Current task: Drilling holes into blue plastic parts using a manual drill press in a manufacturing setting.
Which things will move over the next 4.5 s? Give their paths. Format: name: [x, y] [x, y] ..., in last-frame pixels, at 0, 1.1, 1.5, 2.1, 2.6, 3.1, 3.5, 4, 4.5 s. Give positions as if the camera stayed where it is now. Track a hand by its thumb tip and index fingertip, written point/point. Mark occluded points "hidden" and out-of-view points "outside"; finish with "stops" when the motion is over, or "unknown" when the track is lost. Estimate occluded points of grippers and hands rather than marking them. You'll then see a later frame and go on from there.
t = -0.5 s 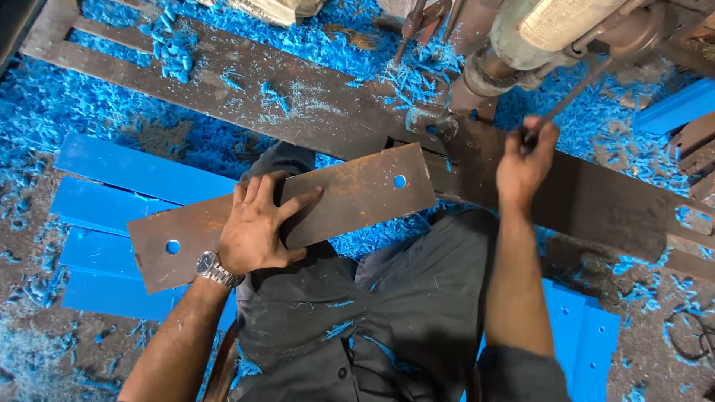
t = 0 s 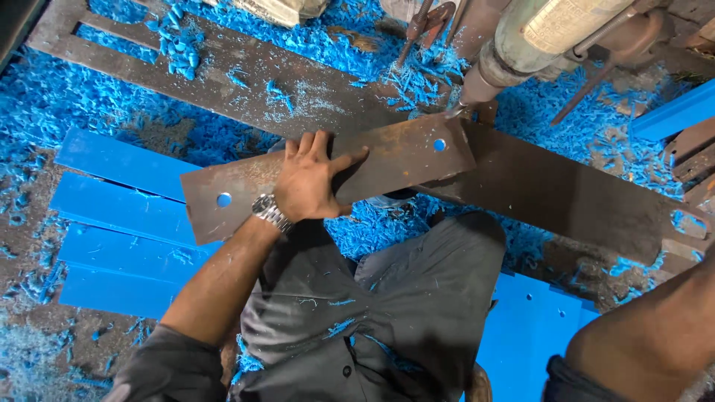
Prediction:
rusty metal template over blue plastic strip: [328, 176] [339, 161] stops
drill press feed handle: [583, 92] [600, 132] [594, 128] [589, 124] [584, 119] [580, 113] [583, 114] [578, 102] [577, 97]
left hand: [347, 214]/[365, 151] [400, 182]/[411, 112] stops
right hand: [669, 198]/[665, 202] [558, 195]/[554, 194] [543, 188]/[548, 193] [532, 177]/[546, 185] [529, 170]/[542, 177] [527, 158]/[549, 156] [524, 151]/[547, 149] [525, 133]/[545, 135] [529, 114]/[564, 114]

